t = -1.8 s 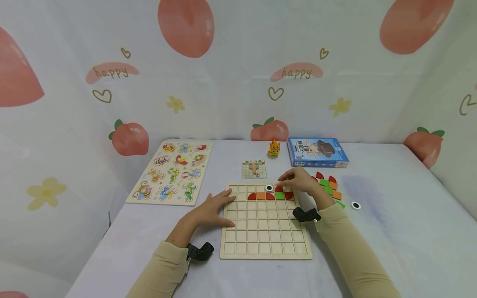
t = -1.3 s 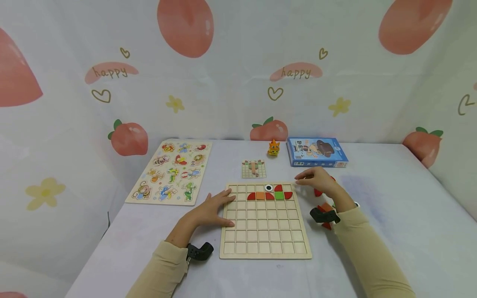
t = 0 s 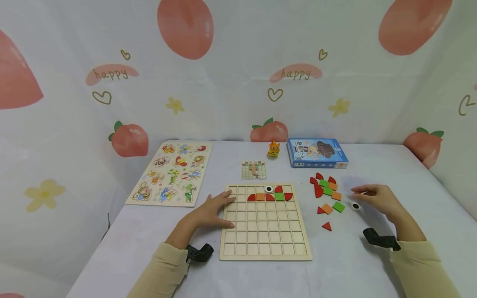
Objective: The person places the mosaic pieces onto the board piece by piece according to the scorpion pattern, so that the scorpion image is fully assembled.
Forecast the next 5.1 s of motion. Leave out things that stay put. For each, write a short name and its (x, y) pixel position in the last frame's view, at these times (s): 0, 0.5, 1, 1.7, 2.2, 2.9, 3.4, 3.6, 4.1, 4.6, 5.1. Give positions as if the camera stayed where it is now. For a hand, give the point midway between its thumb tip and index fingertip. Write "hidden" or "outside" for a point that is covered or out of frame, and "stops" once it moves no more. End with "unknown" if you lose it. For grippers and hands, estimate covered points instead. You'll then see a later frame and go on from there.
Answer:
round white eye piece with black pupil: (356, 206) (356, 206) (356, 205) (352, 203) (334, 194) (297, 184) (278, 182) (271, 183) (256, 187) (251, 187) (251, 189)
right hand: (351, 194) (354, 204) (354, 208) (350, 202) (331, 191) (295, 182) (276, 181) (268, 182) (254, 185) (248, 185) (247, 187)

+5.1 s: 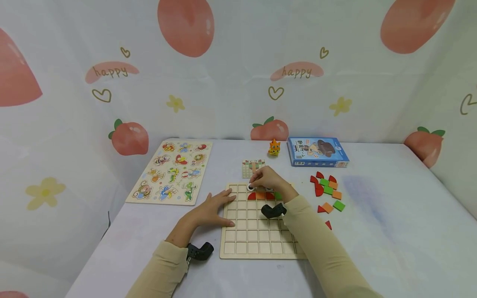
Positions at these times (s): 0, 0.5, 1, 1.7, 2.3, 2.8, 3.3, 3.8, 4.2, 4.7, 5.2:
green square mosaic piece: (339, 205) (339, 205) (339, 205) (339, 205) (339, 205) (339, 205) (339, 205) (339, 205) (339, 207) (338, 205) (327, 198)
right hand: (248, 186) (248, 187) (253, 182) (273, 177) (293, 179) (311, 185) (330, 195) (339, 207) (340, 210) (340, 206) (328, 196)

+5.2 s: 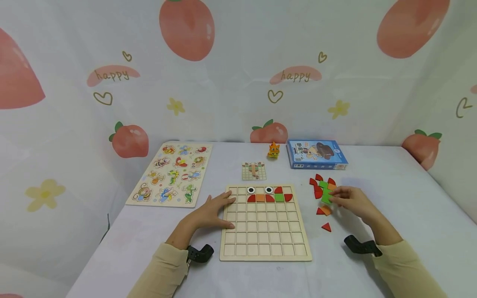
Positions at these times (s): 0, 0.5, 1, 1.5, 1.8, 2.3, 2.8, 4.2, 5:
green square mosaic piece: (326, 199) (303, 192) (282, 188) (260, 189) (249, 191) (242, 195) stops
right hand: (327, 198) (304, 192) (282, 187) (259, 187) (249, 190) (241, 193) (241, 197) (304, 173) (329, 177)

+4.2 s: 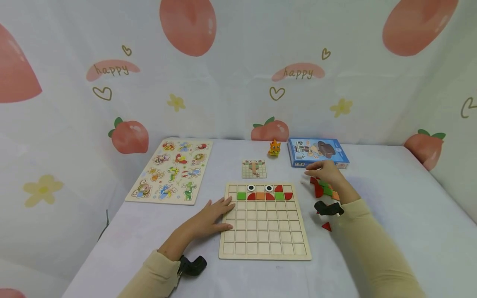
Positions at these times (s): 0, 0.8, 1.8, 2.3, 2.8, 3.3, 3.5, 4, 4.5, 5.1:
red quarter-circle mosaic piece: hidden (333, 180) (332, 179) (320, 176) (296, 171) (273, 174) (264, 177) (246, 183) (242, 186) (241, 188)
right hand: (305, 172) (330, 176) (330, 179) (318, 173) (293, 170) (269, 173) (261, 175) (244, 181) (238, 185) (237, 187)

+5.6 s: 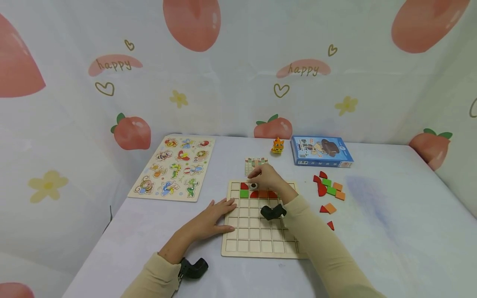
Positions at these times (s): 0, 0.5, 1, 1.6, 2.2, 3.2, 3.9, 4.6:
red quarter-circle mosaic piece: (323, 175) (323, 175) (323, 175) (323, 175) (323, 175) (320, 173) (318, 174) (310, 170)
right hand: (246, 181) (268, 175) (299, 173) (328, 175) (324, 174) (319, 175) (317, 176) (308, 172)

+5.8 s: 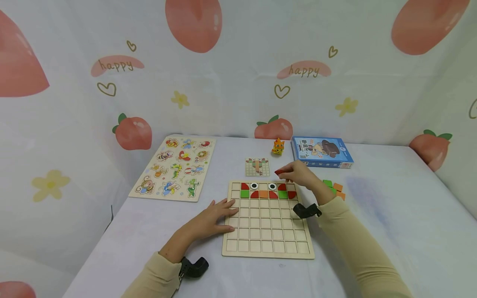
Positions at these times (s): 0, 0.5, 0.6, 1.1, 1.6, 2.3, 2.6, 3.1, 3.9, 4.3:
red quarter-circle mosaic piece: (279, 172) (262, 175) (256, 177) (239, 190) (235, 193) stops
right hand: (277, 176) (259, 178) (253, 179) (235, 187) (230, 191) (232, 194) (233, 192) (249, 184) (286, 190) (301, 194)

